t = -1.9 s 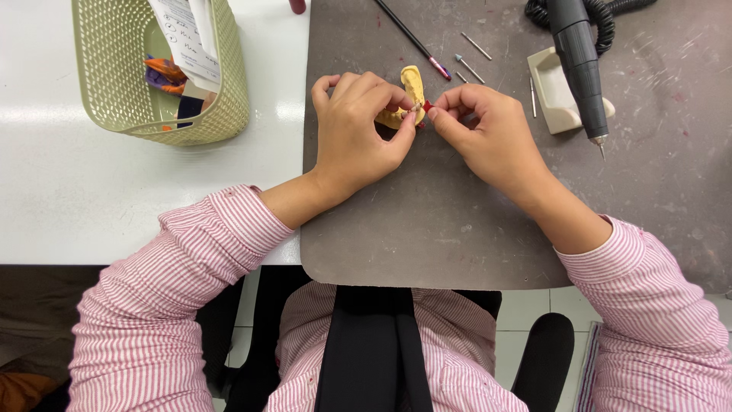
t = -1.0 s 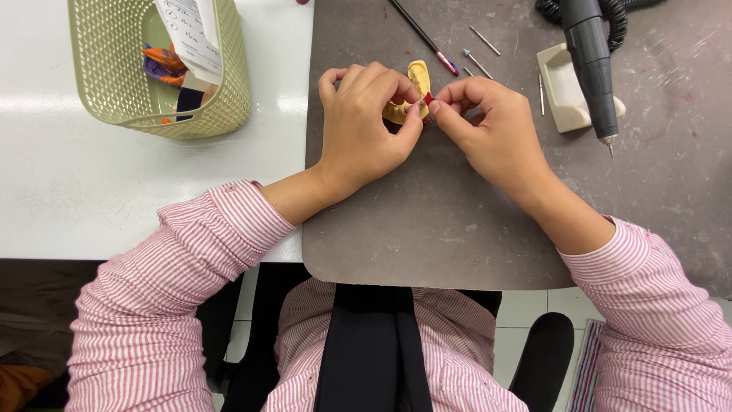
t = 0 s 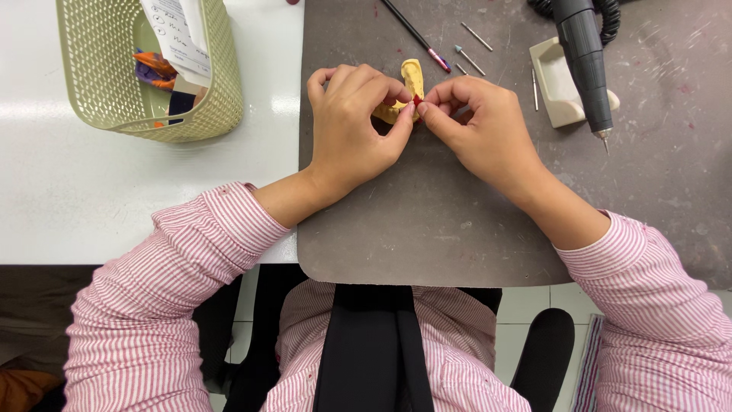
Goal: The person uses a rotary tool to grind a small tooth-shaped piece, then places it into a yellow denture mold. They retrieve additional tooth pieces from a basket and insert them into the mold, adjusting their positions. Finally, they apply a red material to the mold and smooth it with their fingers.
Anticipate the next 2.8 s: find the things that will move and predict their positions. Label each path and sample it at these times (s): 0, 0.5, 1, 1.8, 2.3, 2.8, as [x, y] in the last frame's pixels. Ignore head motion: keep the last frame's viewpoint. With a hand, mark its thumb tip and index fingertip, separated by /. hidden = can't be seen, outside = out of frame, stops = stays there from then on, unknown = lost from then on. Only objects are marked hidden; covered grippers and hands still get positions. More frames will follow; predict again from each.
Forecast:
small red piece of material: [417, 101] [416, 102] [418, 100] [434, 82] hidden hidden
right hand: [426, 108]/[430, 104] [424, 110]/[429, 107] [423, 108]/[429, 105] [441, 96]/[443, 90] [426, 120]/[425, 74] [417, 122]/[408, 89]

